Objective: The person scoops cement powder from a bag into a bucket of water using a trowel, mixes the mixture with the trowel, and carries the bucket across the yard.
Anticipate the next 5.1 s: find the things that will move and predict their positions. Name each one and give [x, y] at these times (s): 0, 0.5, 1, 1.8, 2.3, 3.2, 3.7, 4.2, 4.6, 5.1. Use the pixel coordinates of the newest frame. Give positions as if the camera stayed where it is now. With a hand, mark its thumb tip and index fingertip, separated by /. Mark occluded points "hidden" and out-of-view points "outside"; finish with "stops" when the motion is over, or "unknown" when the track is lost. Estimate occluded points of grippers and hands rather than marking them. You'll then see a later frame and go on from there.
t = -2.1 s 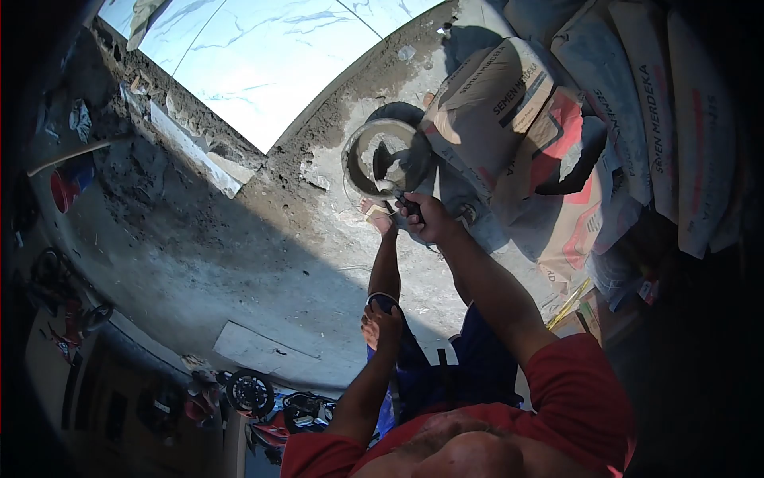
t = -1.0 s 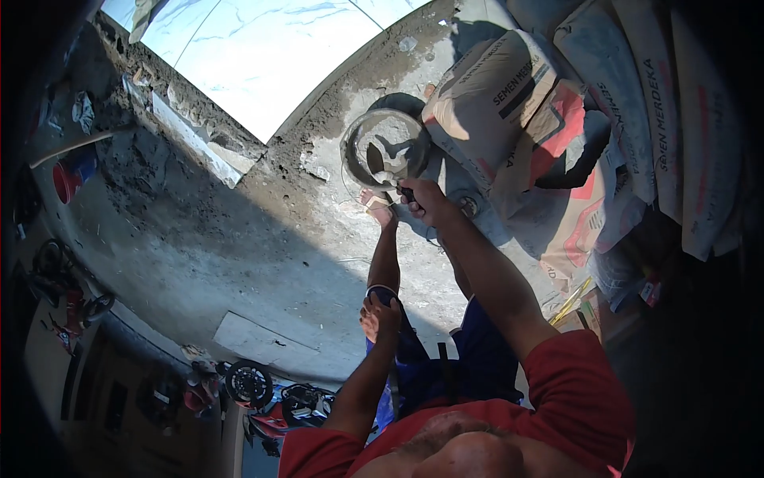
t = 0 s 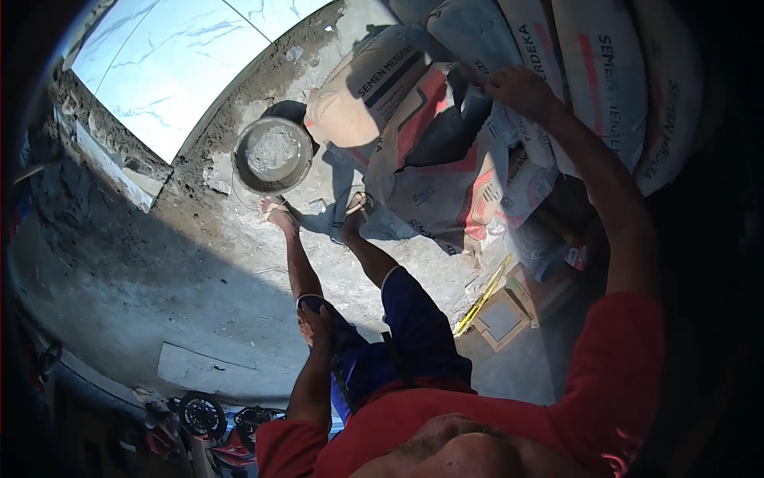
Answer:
metal trowel with dark handle: [458, 79] [453, 86] [459, 99] [460, 124] [437, 135] [317, 183] [275, 181] [221, 269] [265, 340] [147, 342]
small dark grey cement bucket: [273, 154] [273, 154] [273, 154] [273, 154] [273, 154] [273, 154] [267, 155] [214, 235] [170, 325] [178, 389]
left hand: [322, 308]/[301, 304] [328, 304]/[307, 302] [328, 303]/[307, 300] [329, 302]/[308, 299] [329, 304]/[306, 300] [266, 205]/[256, 204] [249, 188]/[263, 185] [179, 274]/[197, 272] [161, 360]/[167, 360] [172, 408]/[173, 404]
right hand: [505, 94]/[495, 89] [483, 81]/[479, 80] [481, 95]/[472, 90] [457, 119]/[455, 119] [451, 142]/[440, 136] [349, 207]/[349, 205] [287, 161]/[288, 165] [258, 258]/[259, 269] [270, 339]/[267, 341] [306, 395]/[305, 399]

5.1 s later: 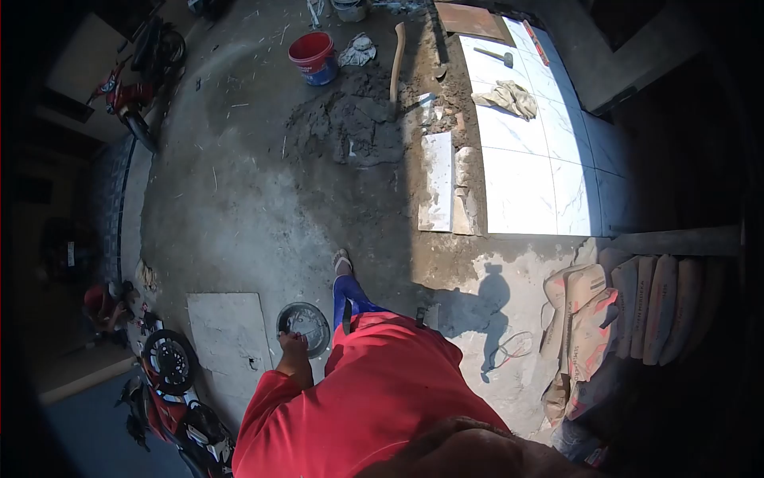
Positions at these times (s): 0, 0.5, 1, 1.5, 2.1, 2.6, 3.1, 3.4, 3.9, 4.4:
metal trowel with dark handle: [497, 280] [440, 229] [375, 149] [357, 106] [318, 70] [314, 41] [297, 35] [304, 19] [322, 12] outside
small dark grey cement bucket: [303, 330] [251, 308] [227, 238] [205, 167] [207, 73] [275, 12] [347, 4] [376, 17] [394, 22] [395, 22]
left hand: [281, 330]/[289, 331] [220, 321]/[227, 317] [196, 253]/[202, 247] [181, 166]/[184, 164] [197, 62]/[198, 63] [269, 2]/[267, 3] outside [375, 4]/[375, 7] [392, 11]/[393, 13] outside/[335, 1]
right hand: [472, 415]/[468, 418] [424, 225]/[422, 236] [359, 130]/[361, 131] [329, 84]/[336, 87] [297, 41]/[292, 46] [296, 12]/[292, 15] [292, 2]/[289, 6] outside outside outside

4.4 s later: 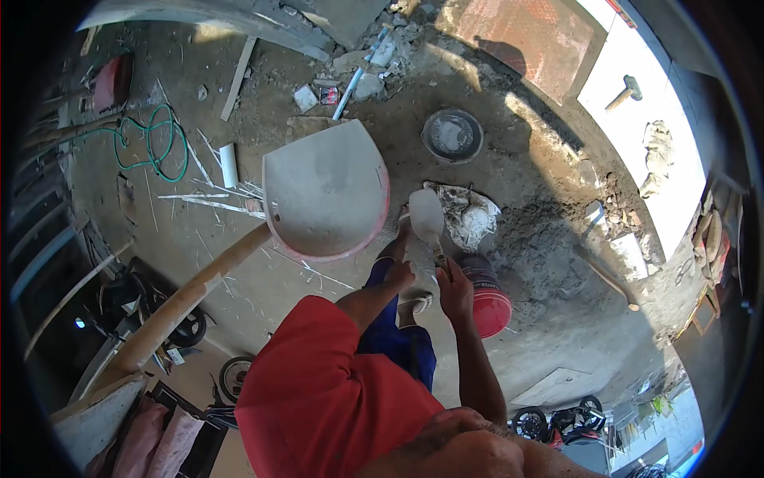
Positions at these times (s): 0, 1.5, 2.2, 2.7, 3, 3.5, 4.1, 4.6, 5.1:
metal trowel with dark handle: [431, 231] [350, 203] stops
left hand: [410, 278]/[409, 263] [302, 342]/[296, 333] [287, 370]/[282, 357] [302, 382]/[300, 369] [296, 409]/[293, 394] unknown
right hand: [440, 270]/[446, 259] [391, 398]/[393, 394] [370, 430]/[386, 434] [366, 414]/[374, 410] [370, 410]/[374, 406] [405, 409]/[412, 404] [420, 428]/[422, 423] [434, 418]/[440, 411] [444, 404]/[453, 398]

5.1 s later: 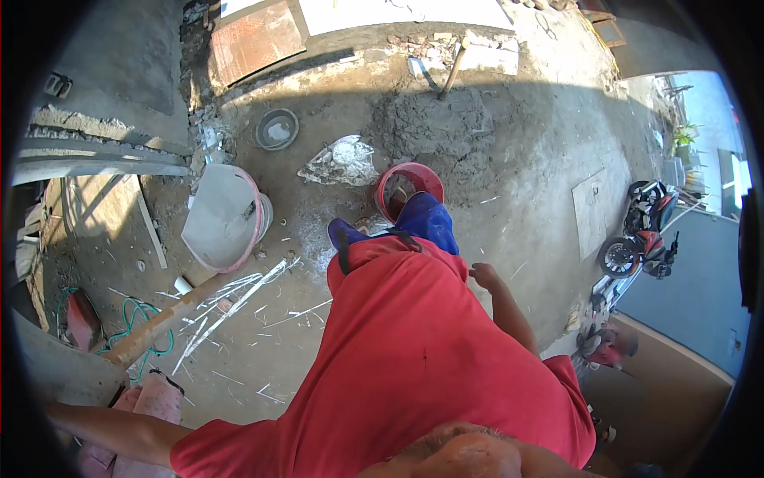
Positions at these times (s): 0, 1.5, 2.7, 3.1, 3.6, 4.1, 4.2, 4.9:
right hand: [467, 273]/[470, 262] [458, 253]/[462, 246] [475, 275]/[476, 282] [482, 291]/[483, 295] [482, 309]/[481, 310] [483, 304]/[480, 305] [479, 306]/[476, 305] [484, 296]/[481, 296]

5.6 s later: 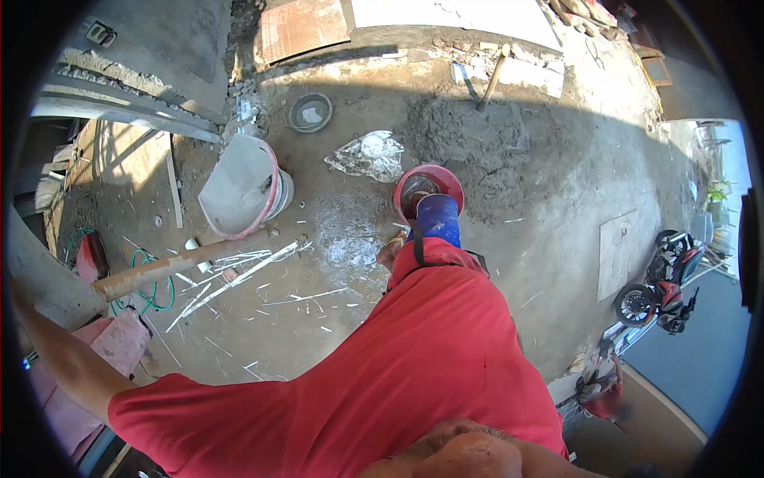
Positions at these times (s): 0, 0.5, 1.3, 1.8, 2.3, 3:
right hand: [496, 317]/[492, 315] [499, 319]/[496, 317] [501, 311]/[498, 307] [496, 293]/[493, 290] [435, 260]/[433, 253] [312, 305]/[309, 301]

